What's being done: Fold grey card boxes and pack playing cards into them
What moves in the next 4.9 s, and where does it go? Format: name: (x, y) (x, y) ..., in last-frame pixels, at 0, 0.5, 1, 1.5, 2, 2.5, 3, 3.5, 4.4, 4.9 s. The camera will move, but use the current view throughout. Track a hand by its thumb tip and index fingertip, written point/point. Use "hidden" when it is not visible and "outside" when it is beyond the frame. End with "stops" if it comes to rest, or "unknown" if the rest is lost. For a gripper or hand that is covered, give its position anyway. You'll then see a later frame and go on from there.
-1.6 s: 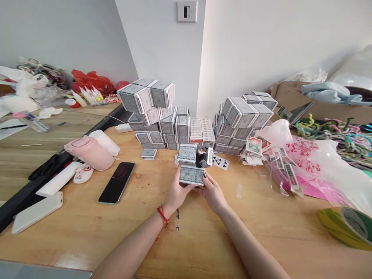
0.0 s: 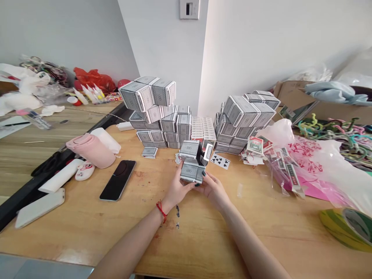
grey folded playing-card box assembly: (194, 162) (188, 165) (195, 169) (196, 168) (196, 169) (195, 168) (195, 170) (199, 169) (201, 160) (206, 138)
left hand: (196, 182)/(184, 160) (194, 182)/(190, 172) (197, 183)/(190, 165) (197, 180)/(193, 165) (198, 181)/(197, 172) (196, 180)/(195, 171) (205, 187)/(203, 175) (200, 183)/(199, 172) (202, 183)/(194, 165) (206, 163)/(204, 144)
right hand: (204, 174)/(197, 170) (198, 183)/(203, 166) (201, 181)/(199, 171) (201, 178)/(199, 170) (200, 179)/(197, 172) (201, 178)/(197, 172) (201, 178)/(200, 173) (201, 178)/(208, 165) (205, 165)/(207, 162) (209, 143)/(201, 144)

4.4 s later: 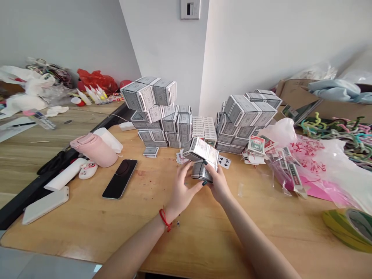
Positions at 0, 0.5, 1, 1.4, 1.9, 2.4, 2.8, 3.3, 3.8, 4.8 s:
grey folded playing-card box assembly: (202, 159) (207, 137) (207, 141) (208, 143) (208, 142) (205, 142) (205, 140) (210, 136) stops
left hand: (202, 182)/(195, 164) (206, 162)/(205, 144) (204, 165)/(210, 154) (202, 164)/(207, 149) (202, 162)/(205, 152) (196, 159)/(192, 157) (199, 158)/(198, 158) (201, 155)/(204, 146) (200, 155)/(200, 155) (198, 154)/(200, 153)
right hand: (206, 164)/(207, 161) (210, 142)/(201, 143) (207, 147)/(202, 149) (206, 149)/(202, 148) (207, 147)/(202, 148) (200, 150)/(200, 151) (202, 148)/(206, 148) (207, 146)/(210, 144) (206, 147)/(213, 144) (203, 148)/(215, 142)

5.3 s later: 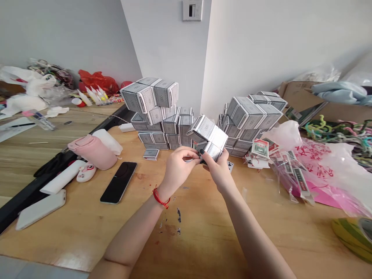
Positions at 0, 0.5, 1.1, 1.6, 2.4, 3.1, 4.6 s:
left hand: (201, 159)/(199, 160) (205, 163)/(204, 160) (212, 169)/(211, 160) (207, 162)/(210, 145) (199, 160)/(206, 144) (210, 166)/(207, 145) (206, 163)/(205, 147)
right hand: (204, 153)/(218, 144) (209, 152)/(219, 143) (211, 151)/(215, 148) (211, 150)/(213, 145) (207, 154)/(213, 145) (206, 155)/(209, 145) (211, 150)/(208, 144)

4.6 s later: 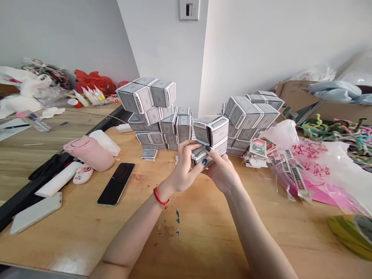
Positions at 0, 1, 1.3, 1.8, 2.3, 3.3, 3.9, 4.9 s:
grey folded playing-card box assembly: (210, 139) (209, 141) (211, 138) (210, 139) (203, 139) (199, 144) (201, 146) (199, 155)
left hand: (204, 164)/(202, 148) (199, 162)/(198, 151) (207, 164)/(198, 147) (201, 160)/(202, 148) (204, 157)/(198, 142) (203, 160)/(203, 151) (200, 161)/(196, 161) (207, 172)/(204, 156)
right hand: (208, 150)/(206, 144) (205, 152)/(204, 145) (209, 150)/(205, 143) (209, 149)/(206, 144) (211, 153)/(211, 144) (212, 153)/(208, 146) (218, 145)/(210, 148) (211, 151)/(206, 157)

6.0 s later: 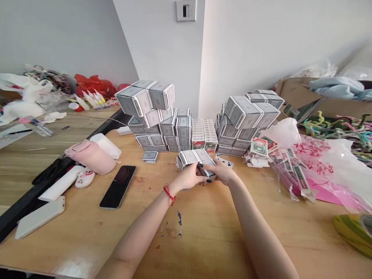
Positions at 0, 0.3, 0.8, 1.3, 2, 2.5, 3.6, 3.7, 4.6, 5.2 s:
grey folded playing-card box assembly: (198, 162) (198, 162) (198, 162) (199, 160) (197, 159) (196, 158) (199, 158) (199, 158) (190, 188) (192, 177)
left hand: (209, 180)/(208, 167) (210, 180)/(208, 167) (210, 179)/(207, 168) (210, 178)/(205, 166) (200, 165)/(201, 167) (197, 163)/(198, 161) (200, 167)/(193, 161) (196, 165)/(183, 155) (190, 166)/(193, 158) (202, 163)/(204, 152)
right hand: (202, 165)/(203, 160) (201, 165)/(203, 162) (202, 166)/(204, 161) (203, 165)/(206, 158) (213, 165)/(207, 161) (208, 167)/(206, 158) (211, 161)/(205, 160) (211, 162)/(205, 160) (197, 175)/(199, 153) (211, 169)/(208, 166)

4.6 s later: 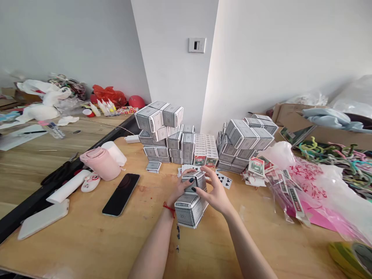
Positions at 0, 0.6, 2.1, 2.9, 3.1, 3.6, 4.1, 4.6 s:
grey folded playing-card box assembly: (191, 201) (194, 190) (188, 189) (185, 188) (185, 189) (186, 191) stops
left hand: (193, 180)/(195, 172) (204, 178)/(206, 167) (191, 173)/(194, 163) (186, 171)/(191, 163) (187, 171)/(191, 163) (190, 176)/(194, 167) stops
right hand: (198, 189)/(201, 168) (212, 185)/(209, 182) (202, 183)/(200, 182) (203, 182)/(201, 183) (201, 181)/(198, 181) (197, 179)/(197, 178) (200, 182)/(199, 176) (199, 182)/(200, 182)

